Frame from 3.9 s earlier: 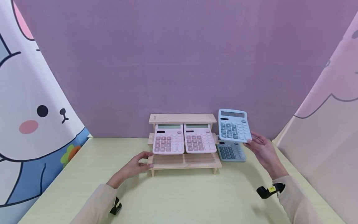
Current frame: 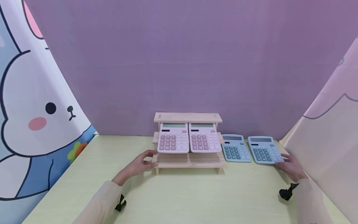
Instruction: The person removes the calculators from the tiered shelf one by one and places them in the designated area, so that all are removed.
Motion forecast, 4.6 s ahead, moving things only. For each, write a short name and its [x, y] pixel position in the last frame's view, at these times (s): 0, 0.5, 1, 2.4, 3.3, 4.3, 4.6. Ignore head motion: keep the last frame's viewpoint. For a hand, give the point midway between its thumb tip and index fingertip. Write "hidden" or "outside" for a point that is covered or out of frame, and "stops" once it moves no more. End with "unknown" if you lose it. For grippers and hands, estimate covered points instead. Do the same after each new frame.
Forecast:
right hand: [278, 160] [276, 159] [276, 159] [271, 158] [247, 157] [224, 152] [220, 150]

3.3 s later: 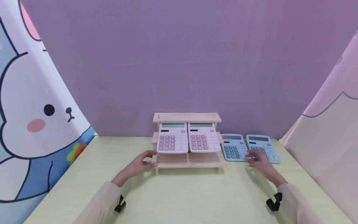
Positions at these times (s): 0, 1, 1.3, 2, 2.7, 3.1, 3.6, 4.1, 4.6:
right hand: [247, 156] [223, 152] [219, 150] [216, 147] [217, 146] [217, 147] [219, 149] stops

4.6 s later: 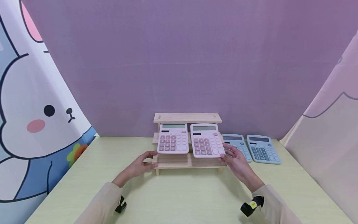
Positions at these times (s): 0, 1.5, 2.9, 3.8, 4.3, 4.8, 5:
pink calculator: [207, 141] [230, 145] [246, 159] [245, 168] stops
right hand: [221, 150] [245, 156] [263, 169] [260, 178] stops

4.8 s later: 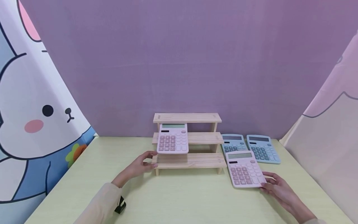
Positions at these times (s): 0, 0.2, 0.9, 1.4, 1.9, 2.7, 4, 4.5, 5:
right hand: [262, 179] [262, 180] [261, 180] [261, 181] [262, 182] [263, 180] [229, 163] [212, 159] [197, 154]

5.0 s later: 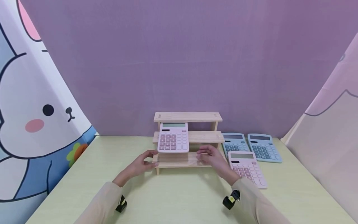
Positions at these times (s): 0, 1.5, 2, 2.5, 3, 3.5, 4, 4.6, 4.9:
pink calculator: [173, 138] [173, 138] [173, 138] [174, 139] [175, 139] [176, 140] [178, 141] [182, 141] [186, 141]
right hand: [198, 153] [186, 146] [186, 146] [187, 147] [188, 148] [189, 149] [191, 150] [196, 150] [201, 151]

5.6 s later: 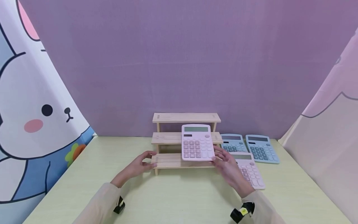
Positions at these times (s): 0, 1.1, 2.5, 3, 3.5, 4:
pink calculator: [197, 142] [219, 145] [254, 156] [263, 161] [270, 166] [277, 168]
right hand: [212, 153] [235, 155] [274, 168] [283, 173] [293, 178] [299, 180]

